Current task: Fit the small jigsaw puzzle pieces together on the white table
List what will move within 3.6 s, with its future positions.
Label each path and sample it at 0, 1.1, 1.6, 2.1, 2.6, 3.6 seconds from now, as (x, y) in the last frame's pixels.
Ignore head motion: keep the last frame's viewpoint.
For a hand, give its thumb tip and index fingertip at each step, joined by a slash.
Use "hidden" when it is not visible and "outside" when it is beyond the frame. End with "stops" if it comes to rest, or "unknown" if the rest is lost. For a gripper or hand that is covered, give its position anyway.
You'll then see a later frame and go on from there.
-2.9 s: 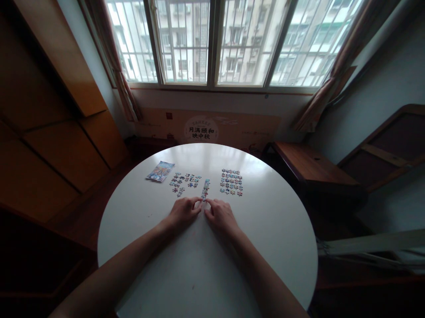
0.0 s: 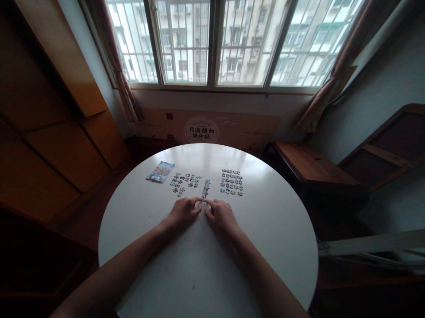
left hand: (201, 205)/(203, 200) (201, 205)/(204, 200) (201, 205)/(203, 200) (202, 205)/(204, 200) (202, 205)/(203, 200) (175, 186)/(171, 189)

